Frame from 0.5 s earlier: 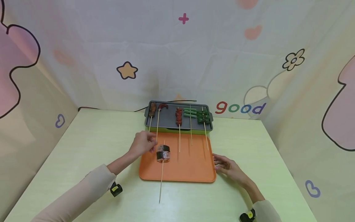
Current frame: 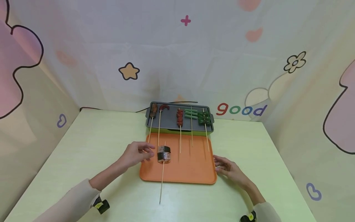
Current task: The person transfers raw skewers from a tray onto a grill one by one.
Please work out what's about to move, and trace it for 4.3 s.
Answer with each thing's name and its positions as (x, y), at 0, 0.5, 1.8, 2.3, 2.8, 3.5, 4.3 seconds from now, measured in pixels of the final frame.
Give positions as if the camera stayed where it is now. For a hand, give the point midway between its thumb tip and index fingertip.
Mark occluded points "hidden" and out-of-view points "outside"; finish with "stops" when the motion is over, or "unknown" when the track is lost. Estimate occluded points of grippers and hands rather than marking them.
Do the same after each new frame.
seaweed-wrapped roll skewer: (164, 157) (164, 157) (163, 158) (168, 155) (168, 137) (170, 121) (170, 119)
left hand: (158, 149) (160, 185) (162, 187) (163, 189) (165, 170) (172, 143) (170, 140)

